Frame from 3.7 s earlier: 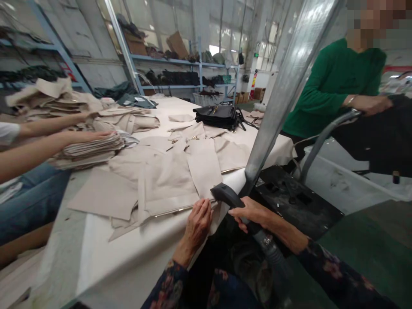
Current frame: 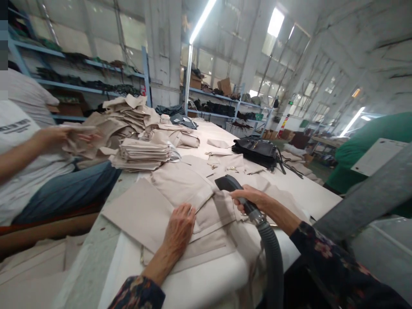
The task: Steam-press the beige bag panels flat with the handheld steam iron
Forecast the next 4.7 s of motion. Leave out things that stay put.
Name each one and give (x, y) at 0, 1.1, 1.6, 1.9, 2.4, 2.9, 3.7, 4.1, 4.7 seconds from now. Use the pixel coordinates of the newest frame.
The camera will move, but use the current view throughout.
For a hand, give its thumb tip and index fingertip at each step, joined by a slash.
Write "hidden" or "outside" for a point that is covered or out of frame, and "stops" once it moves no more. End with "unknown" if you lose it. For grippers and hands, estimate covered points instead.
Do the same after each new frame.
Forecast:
black handheld steam iron: (239, 194) (256, 255) (274, 299) (240, 275) (256, 276) (234, 270) (232, 257) (270, 257) (279, 272)
beige bag panel with flap and gold clasp: (164, 202) (176, 209) (182, 247) (175, 246) (174, 251) (172, 248) (172, 250) (177, 253) (189, 236)
left hand: (194, 215)/(196, 211) (172, 203)/(175, 209) (193, 236)/(196, 228) (194, 236)/(196, 227) (195, 237)/(196, 226) (194, 236)/(196, 225) (193, 235)/(197, 226) (197, 237)/(202, 234) (220, 236)/(219, 239)
right hand: (231, 195)/(235, 200) (254, 280)/(268, 292) outside (231, 297)/(242, 306) (253, 308)/outside (228, 295)/(241, 305) (223, 270)/(234, 282) (263, 279)/(276, 292) (280, 308)/outside

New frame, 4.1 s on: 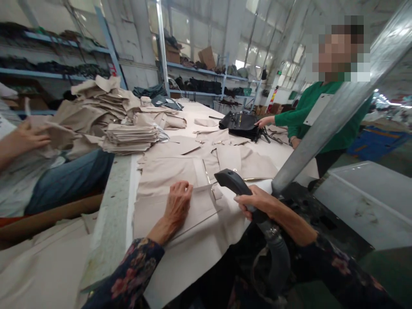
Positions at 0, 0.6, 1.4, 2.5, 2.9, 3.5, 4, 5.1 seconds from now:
black handheld steam iron: (239, 188) (248, 199) (234, 202) (223, 188) (181, 211) (178, 196) (173, 215) (187, 220)
beige bag panel with flap and gold clasp: (174, 194) (175, 188) (177, 190) (175, 195) (177, 196) (170, 202) (171, 192) (177, 193)
left hand: (190, 191)/(195, 190) (209, 190)/(209, 193) (195, 181)/(199, 184) (177, 206)/(179, 198) (146, 208)/(148, 206) (148, 207)/(143, 210) stops
right hand: (234, 199)/(243, 206) (246, 215)/(253, 220) (235, 221)/(242, 226) (218, 200)/(228, 206) (178, 229)/(191, 233) (170, 210)/(182, 214) (165, 232)/(181, 236) (185, 243)/(198, 245)

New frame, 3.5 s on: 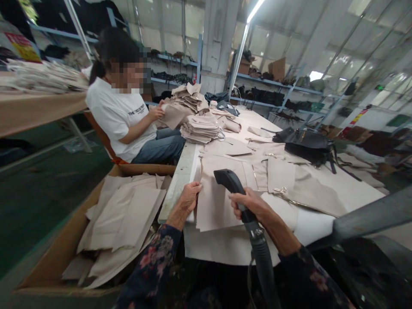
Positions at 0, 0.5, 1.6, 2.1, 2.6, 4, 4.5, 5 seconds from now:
black handheld steam iron: (236, 188) (228, 201) (239, 211) (258, 207) (248, 240) (243, 245) (239, 240) (274, 232)
beige bag panel with flap and gold clasp: (222, 191) (226, 183) (228, 186) (226, 189) (232, 191) (229, 191) (233, 197) (230, 208)
left hand: (207, 187)/(201, 188) (207, 185)/(202, 186) (205, 186)/(202, 187) (197, 192)/(196, 191) (215, 224)/(209, 230) (211, 230)/(209, 239) (211, 241)/(208, 252) (201, 251)/(198, 260)
right hand: (228, 196)/(234, 204) (221, 211)/(229, 221) (234, 228)/(243, 237) (253, 219)/(261, 228) (251, 271)/(255, 274) (246, 281)/(248, 277) (241, 270)/(245, 270) (273, 252)/(279, 253)

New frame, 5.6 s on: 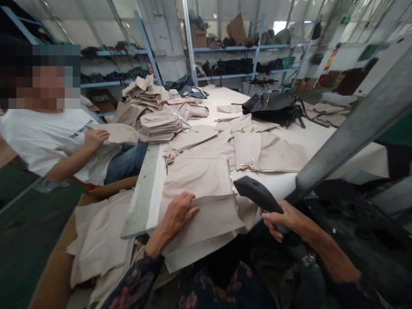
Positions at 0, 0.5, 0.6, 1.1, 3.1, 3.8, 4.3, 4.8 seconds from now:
black handheld steam iron: (261, 197) (279, 196) (279, 201) (244, 216) (256, 177) (237, 230) (162, 219) (144, 201)
beige bag panel with flap and gold clasp: (200, 197) (191, 194) (192, 196) (184, 200) (163, 174) (169, 190) (164, 189) (159, 192)
left hand: (197, 205)/(197, 198) (202, 223)/(210, 218) (204, 232)/(212, 227) (199, 234)/(211, 228) (154, 137)/(149, 146) (173, 228)/(175, 219) (139, 234)/(147, 235) unknown
right hand: (262, 216)/(262, 218) (278, 219)/(276, 221) (280, 226)/(277, 225) (246, 237)/(256, 245) (247, 193)/(259, 207) (236, 271)/(245, 268) (160, 241)/(176, 241) (136, 209)/(149, 208)

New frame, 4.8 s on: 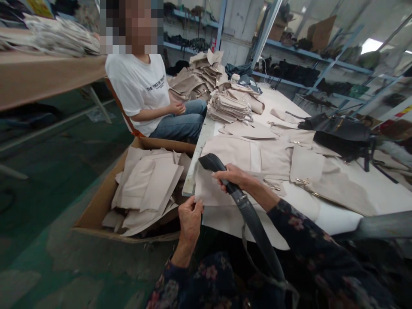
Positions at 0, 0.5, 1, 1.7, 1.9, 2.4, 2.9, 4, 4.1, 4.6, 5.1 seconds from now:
black handheld steam iron: (221, 173) (251, 198) (232, 206) (248, 193) (241, 186) (239, 191) (301, 191) (302, 199) (315, 208) (322, 227) (316, 224)
beige bag panel with flap and gold clasp: (229, 170) (229, 171) (232, 171) (228, 169) (229, 165) (232, 167) (229, 177) (226, 175) (227, 177) (211, 176) (182, 175)
right hand: (215, 177)/(221, 181) (255, 220)/(254, 216) (237, 235)/(238, 232) (246, 210)/(250, 215) (239, 205)/(245, 210) (236, 208)/(243, 214) (295, 208)/(301, 219) (290, 209)/(297, 219) (304, 220)/(310, 230) (318, 247)/(322, 258) (311, 239)/(312, 247)

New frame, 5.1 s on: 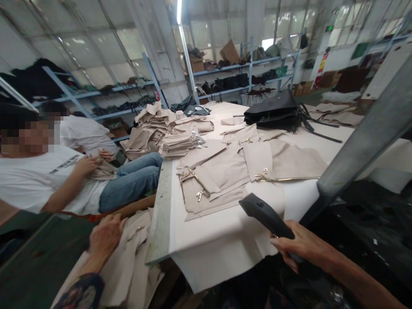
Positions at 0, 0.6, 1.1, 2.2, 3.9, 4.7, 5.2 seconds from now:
black handheld steam iron: (269, 219) (267, 213) (243, 192) (210, 172) (232, 173) (255, 199) (242, 196)
beige bag panel with flap and gold clasp: (150, 239) (104, 271) stops
beige bag panel with gold zipper: (220, 172) (223, 171) (214, 177) (202, 180) hidden (219, 183) (204, 180)
right hand: (268, 239)/(276, 245) (268, 233)/(275, 238) (239, 205)/(250, 212) (206, 179)/(216, 187) (229, 184)/(240, 190) (256, 221)/(267, 229) (246, 229)/(253, 232)

